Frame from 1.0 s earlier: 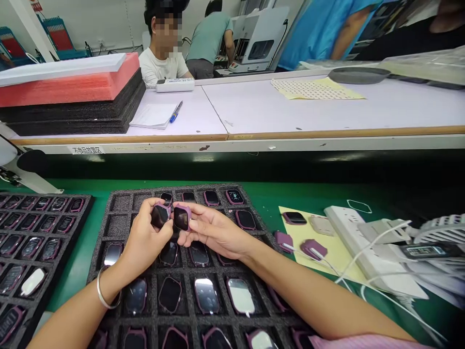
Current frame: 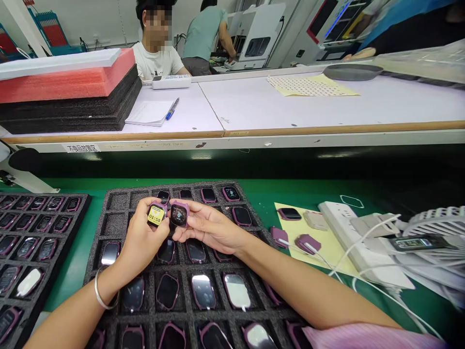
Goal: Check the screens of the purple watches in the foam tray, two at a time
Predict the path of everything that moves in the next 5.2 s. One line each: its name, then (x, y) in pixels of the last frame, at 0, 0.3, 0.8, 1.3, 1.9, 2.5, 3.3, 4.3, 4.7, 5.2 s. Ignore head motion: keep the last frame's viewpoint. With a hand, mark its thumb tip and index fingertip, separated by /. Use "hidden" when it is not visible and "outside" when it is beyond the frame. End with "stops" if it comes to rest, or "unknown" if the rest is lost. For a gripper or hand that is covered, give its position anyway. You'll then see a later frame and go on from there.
purple smartwatch: (156, 214) (156, 215) (157, 216) (157, 216) (157, 216) (158, 216) (162, 210) (168, 212) stops
purple smartwatch: (179, 213) (179, 216) (179, 217) (180, 217) (179, 218) (180, 217) (183, 207) (189, 208) stops
left hand: (165, 217)/(159, 203) (164, 218)/(161, 204) (164, 220)/(162, 204) (166, 218)/(162, 204) (166, 219)/(163, 205) (166, 219)/(163, 206) (170, 206)/(163, 198) (170, 217)/(168, 201) (173, 215)/(168, 203) (174, 220)/(168, 201)
right hand: (187, 220)/(167, 203) (188, 221)/(168, 204) (187, 222)/(169, 205) (188, 223)/(169, 205) (188, 223)/(169, 206) (188, 223)/(169, 206) (187, 209)/(174, 196) (186, 212)/(181, 198) (185, 217)/(180, 199) (184, 221)/(180, 193)

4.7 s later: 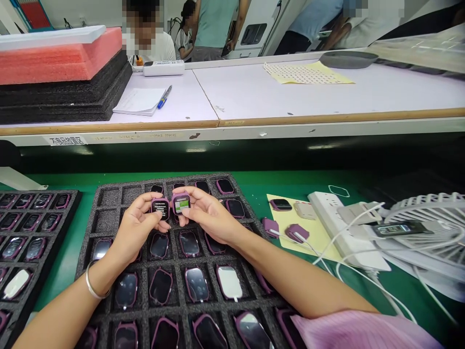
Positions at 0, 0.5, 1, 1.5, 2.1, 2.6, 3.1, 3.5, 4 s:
purple smartwatch: (160, 207) (161, 207) (163, 211) (162, 211) (160, 208) (156, 214) (150, 223) (148, 202) (148, 198)
purple smartwatch: (182, 204) (180, 202) (183, 204) (182, 205) (179, 205) (178, 214) (182, 204) (185, 197) (183, 200)
right hand: (178, 212)/(173, 194) (177, 217)/(173, 187) (178, 207)/(176, 197) (179, 213)/(175, 197) (178, 213)/(172, 194) (180, 236)/(168, 199) unknown

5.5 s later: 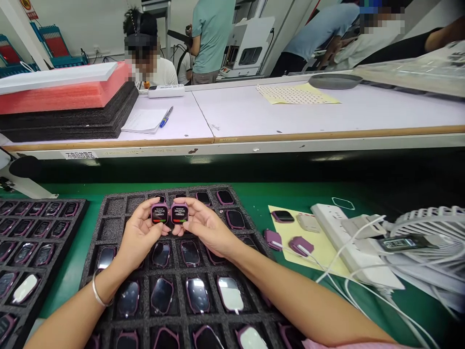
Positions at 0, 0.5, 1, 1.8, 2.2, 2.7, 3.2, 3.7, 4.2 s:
purple smartwatch: (160, 213) (161, 214) (160, 215) (166, 218) (163, 215) (142, 94) (133, 73) (134, 80) (140, 110)
purple smartwatch: (179, 213) (182, 213) (181, 214) (185, 214) (183, 211) (176, 97) (176, 74) (178, 82) (180, 109)
left hand: (167, 223)/(160, 200) (168, 226)/(161, 202) (168, 226)/(160, 204) (165, 220)/(165, 205) (163, 220)/(163, 200) (153, 113)/(141, 74) (157, 99)/(130, 42) (156, 105)/(132, 49) (161, 131)/(138, 81)
right hand: (180, 225)/(174, 202) (181, 223)/(175, 203) (180, 226)/(174, 203) (180, 222)/(178, 205) (181, 217)/(177, 201) (181, 75)/(171, 76) (178, 102)/(166, 46) (184, 108)/(164, 54) (187, 136)/(169, 82)

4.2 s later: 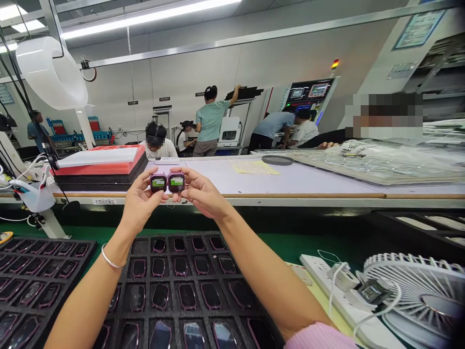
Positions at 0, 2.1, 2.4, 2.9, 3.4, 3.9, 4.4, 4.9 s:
purple smartwatch: (158, 183) (160, 271) (157, 221) (145, 223) (124, 244) stops
purple smartwatch: (176, 182) (246, 299) (179, 223) (163, 232) (139, 245) (137, 247) hidden hidden
purple smartwatch: (159, 244) (159, 244) hidden hidden hidden hidden (159, 229) (154, 234)
purple smartwatch: (179, 243) (179, 243) (179, 243) (179, 243) (179, 243) (177, 239) (176, 235) (169, 238)
left hand: (167, 192)/(157, 170) (135, 299)/(139, 262) (154, 218)/(157, 211) (153, 232)/(148, 215) (126, 251)/(126, 236) (165, 245)/(161, 246) (166, 231)/(163, 227) (161, 237)/(158, 227)
right hand: (179, 195)/(171, 172) (259, 281)/(222, 285) (179, 217)/(173, 211) (165, 236)/(158, 225) (135, 255)/(135, 240) (176, 248)/(180, 245) (170, 233)/(170, 233) (173, 244)/(167, 230)

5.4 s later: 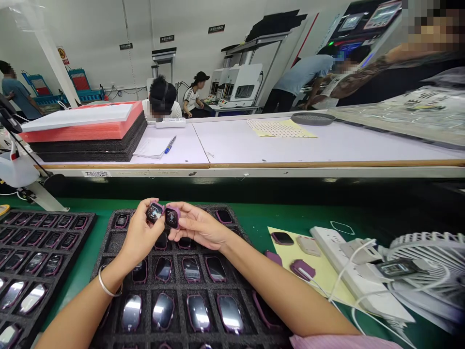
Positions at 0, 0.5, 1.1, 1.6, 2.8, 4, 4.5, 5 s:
purple smartwatch: (154, 212) (153, 212) (154, 212) (155, 212) (155, 212) (161, 211) stops
purple smartwatch: (171, 217) (172, 219) (174, 215) (175, 215) (175, 216) (179, 211) stops
left hand: (163, 215)/(158, 201) (162, 216)/(159, 201) (163, 216)/(159, 201) (163, 216)/(160, 202) (164, 215)/(160, 201) (159, 204)/(161, 201) (164, 216)/(162, 203) (167, 216)/(163, 205)
right hand: (178, 221)/(167, 208) (179, 222)/(165, 208) (181, 220)/(168, 205) (183, 219)/(168, 205) (184, 220)/(168, 206) (181, 208)/(174, 201) (178, 216)/(174, 203) (177, 219)/(173, 205)

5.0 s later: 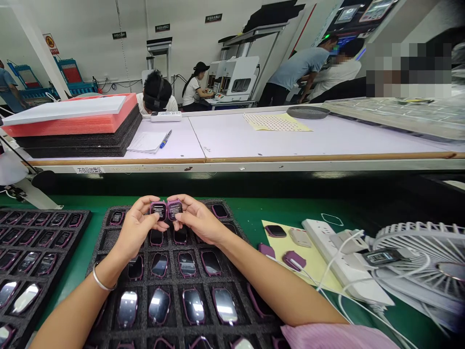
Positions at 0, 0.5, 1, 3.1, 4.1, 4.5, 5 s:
purple smartwatch: (158, 210) (158, 210) (162, 213) (143, 264) (153, 206) stops
purple smartwatch: (174, 209) (176, 209) (178, 209) (223, 313) (178, 205) stops
left hand: (162, 212)/(158, 201) (164, 215)/(159, 200) (161, 214)/(161, 203) (152, 292)/(145, 222) (166, 215)/(154, 192) (161, 212)/(150, 187) (159, 213)/(155, 190)
right hand: (173, 215)/(168, 201) (171, 219)/(169, 200) (174, 210)/(171, 202) (220, 317)/(192, 256) (182, 198)/(173, 193) stops

